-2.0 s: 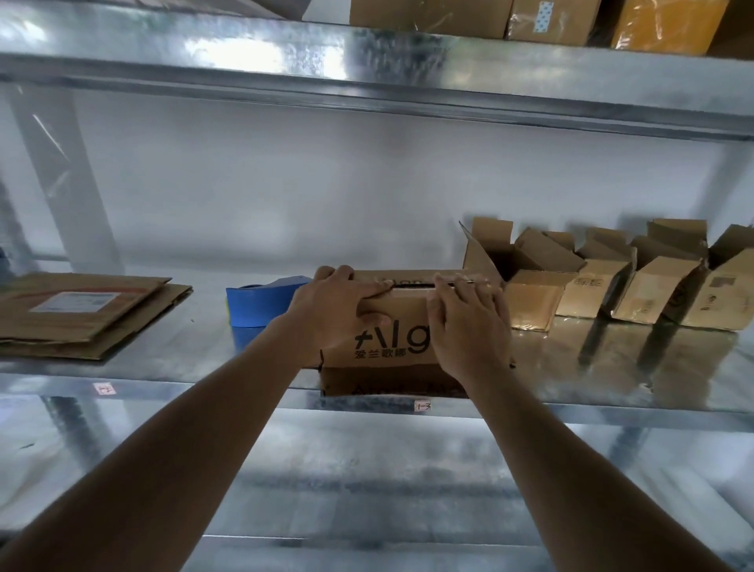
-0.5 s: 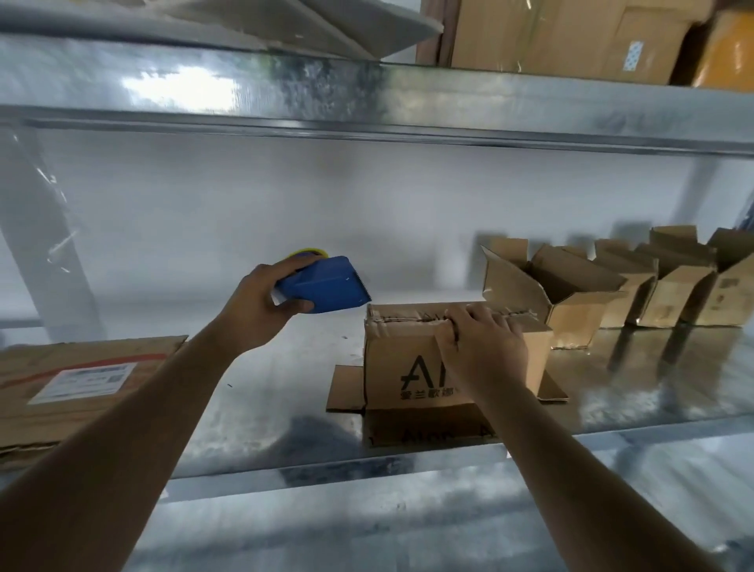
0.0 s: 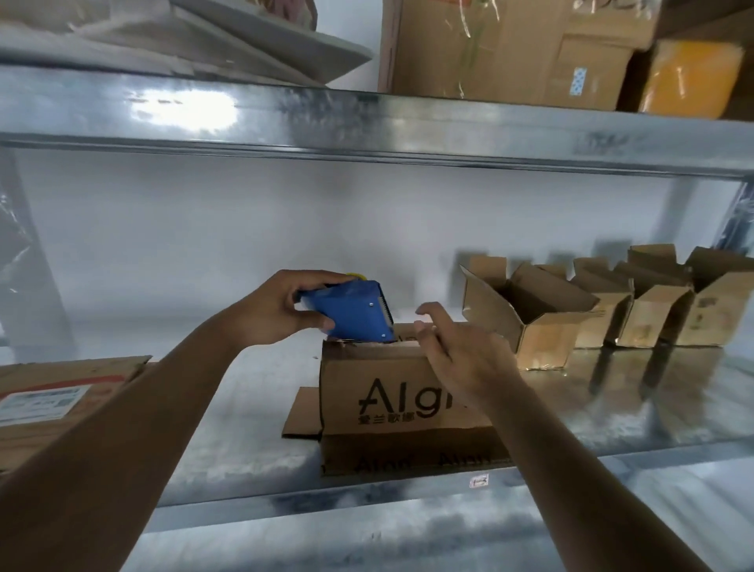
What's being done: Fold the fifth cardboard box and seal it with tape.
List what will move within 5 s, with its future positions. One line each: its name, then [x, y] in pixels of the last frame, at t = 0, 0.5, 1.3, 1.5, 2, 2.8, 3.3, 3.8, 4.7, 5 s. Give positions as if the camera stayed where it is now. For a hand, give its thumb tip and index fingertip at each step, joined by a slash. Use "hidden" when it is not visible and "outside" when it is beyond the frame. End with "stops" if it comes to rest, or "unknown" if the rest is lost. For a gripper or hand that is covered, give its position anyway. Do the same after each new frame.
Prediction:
blue tape dispenser: [349, 309] [380, 316] [351, 308] [332, 307] [284, 309] [338, 271] [345, 303] [361, 305] [369, 310] [369, 313]
left hand: [331, 326]/[350, 279] [351, 324]/[379, 284] [335, 305]/[337, 272] [317, 309]/[323, 270] [274, 306]/[286, 277] [337, 236]/[333, 241] [358, 278]/[344, 283] [373, 285]/[358, 288] [380, 292]/[364, 293] [380, 294]/[366, 293]
right hand: [422, 323]/[422, 311] [425, 320]/[427, 313] [454, 312]/[450, 323] [446, 313]/[445, 326] [455, 313]/[454, 329] [484, 287]/[472, 295] [486, 294]/[481, 297] [498, 325]/[497, 328] [498, 335]/[488, 363] [493, 348]/[490, 371]

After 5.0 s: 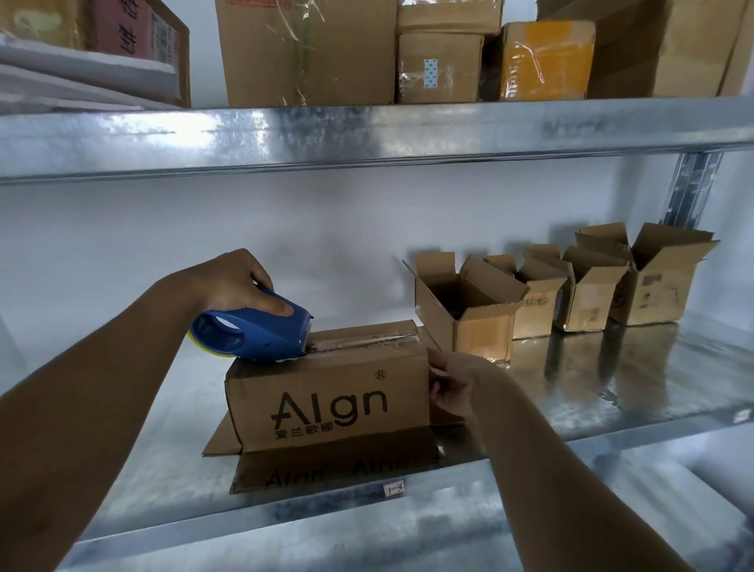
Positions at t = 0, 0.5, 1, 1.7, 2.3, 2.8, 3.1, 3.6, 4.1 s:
brown cardboard box with Algn logo: [330, 401] [325, 403] [322, 403] [318, 406] [309, 406] [303, 399] stops
blue tape dispenser: [252, 329] [248, 328] [212, 329] [150, 356] [146, 390] [162, 397] [157, 403] [150, 397] [159, 401]
left hand: [290, 305]/[277, 305] [285, 305]/[270, 306] [250, 301]/[237, 306] [188, 319]/[176, 329] [171, 356]/[165, 360] [181, 362]/[176, 370] [178, 365]/[171, 375] [173, 359]/[166, 368] [182, 364]/[174, 375]
right hand: [413, 349]/[417, 372] [318, 339]/[325, 310] [324, 352]/[333, 324] [324, 348]/[324, 325] [318, 353]/[300, 323] [213, 371]/[244, 340] [201, 390]/[243, 343] [212, 385]/[242, 347] [212, 380]/[248, 351]

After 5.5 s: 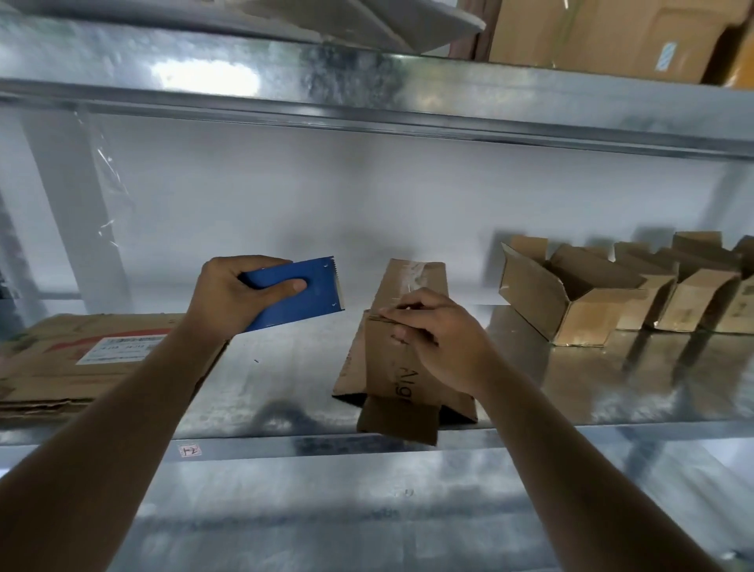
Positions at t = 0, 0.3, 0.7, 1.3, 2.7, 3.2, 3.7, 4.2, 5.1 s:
brown cardboard box with Algn logo: [404, 351] [429, 359] [462, 354] [470, 353] [476, 366] stops
blue tape dispenser: [290, 294] [328, 300] [356, 294] [381, 283] [458, 264] [449, 259] [454, 260] [469, 271] [415, 286]
left hand: [297, 285]/[295, 269] [336, 291]/[332, 271] [359, 292]/[361, 261] [383, 282]/[387, 249] [458, 255]/[446, 220] [440, 243]/[433, 225] [446, 241]/[441, 225] [469, 254]/[453, 232] [426, 280]/[430, 247]
right hand: [399, 327]/[382, 307] [427, 350]/[418, 319] [461, 345]/[448, 316] [487, 321]/[467, 312] [498, 301]/[484, 270] [501, 264]/[494, 239] [503, 256]/[484, 254] [514, 282]/[499, 273] [527, 291]/[512, 295]

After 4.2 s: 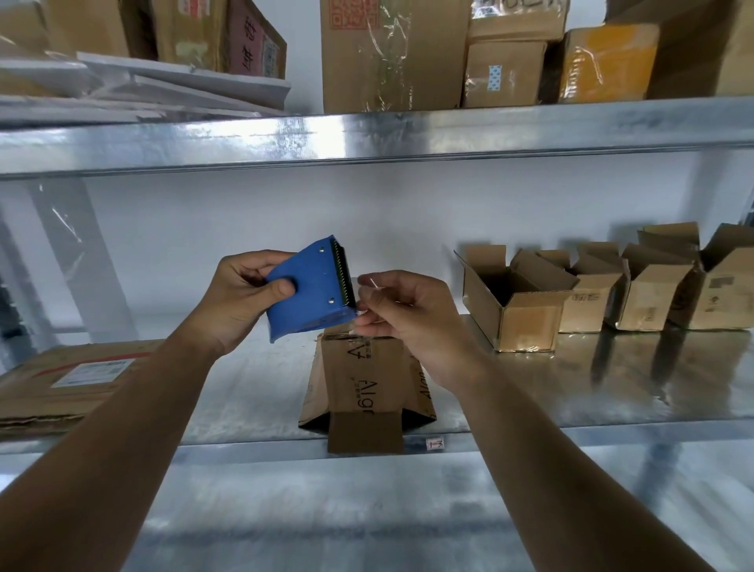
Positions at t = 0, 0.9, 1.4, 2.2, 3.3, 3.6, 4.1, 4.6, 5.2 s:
brown cardboard box with Algn logo: [365, 377] [365, 377] [365, 377] [357, 351] [351, 341] [353, 338] [353, 337] [344, 341] [351, 352]
blue tape dispenser: [310, 289] [273, 305] [249, 328] [281, 347] [262, 332] [280, 332] [292, 329] [273, 321] [254, 318]
left hand: [290, 275]/[304, 255] [278, 299]/[289, 270] [257, 325]/[268, 299] [286, 347]/[295, 320] [266, 329]/[273, 307] [288, 326]/[287, 313] [301, 314]/[286, 318] [278, 325]/[267, 302] [256, 321]/[248, 296]
right hand: [366, 295]/[361, 287] [402, 302]/[386, 307] [436, 328]/[422, 327] [395, 326]/[391, 324] [332, 333]/[339, 317] [317, 326]/[340, 326] [317, 326]/[330, 328] [329, 317]/[342, 309] [374, 341]/[374, 317]

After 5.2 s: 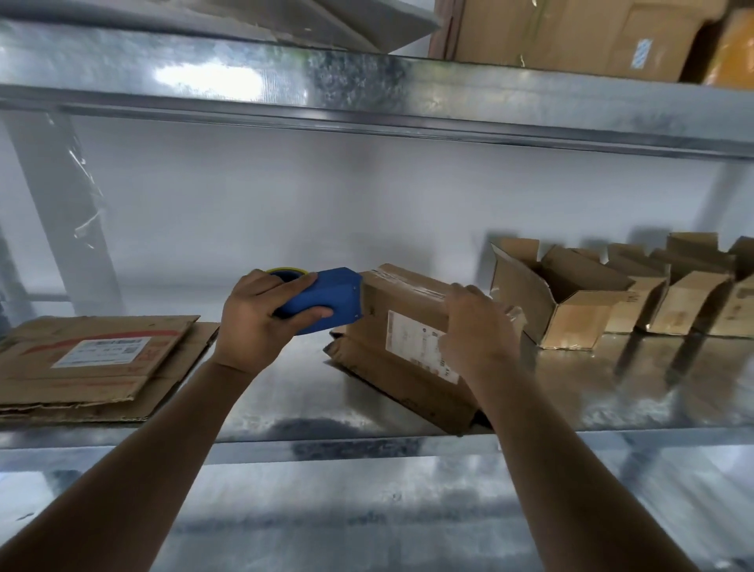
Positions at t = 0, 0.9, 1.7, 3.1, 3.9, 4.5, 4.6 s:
brown cardboard box with Algn logo: [424, 344] [420, 350] [379, 342] [390, 335] stops
blue tape dispenser: [316, 301] [279, 293] [265, 312] [283, 302] [300, 306] [308, 303] [309, 303]
left hand: [321, 305]/[308, 276] [277, 295]/[264, 261] [261, 306]/[264, 273] [288, 298]/[295, 265] [312, 304]/[318, 279] [322, 299]/[327, 276] [320, 298]/[327, 277]
right hand: [451, 334]/[451, 308] [458, 320]/[435, 306] [393, 336]/[370, 318] [427, 304]/[425, 298] [431, 331]/[446, 327] [429, 317]/[447, 324] [453, 296]/[454, 304]

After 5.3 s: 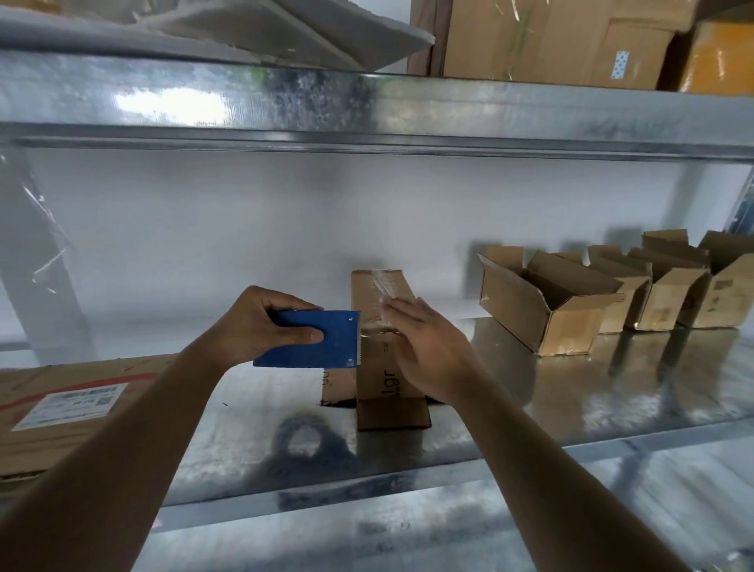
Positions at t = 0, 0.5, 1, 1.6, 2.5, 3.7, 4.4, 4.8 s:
brown cardboard box with Algn logo: [389, 349] [394, 350] [402, 347] [403, 346] [408, 360] stops
blue tape dispenser: [309, 339] [276, 341] [306, 343] [322, 339] [275, 387] [268, 390] stops
left hand: [316, 333]/[323, 311] [284, 339]/[288, 313] [321, 333]/[311, 327] [344, 325]/[322, 317] [288, 368]/[269, 356] [385, 363]/[391, 332] [385, 360]/[389, 330] [381, 344]/[391, 334]
right hand: [391, 330]/[381, 306] [400, 344]/[386, 325] [357, 332]/[375, 304] [349, 336]/[376, 322] [373, 356]/[395, 330] [460, 354]/[447, 330] [463, 355]/[460, 365] [462, 346]/[459, 335]

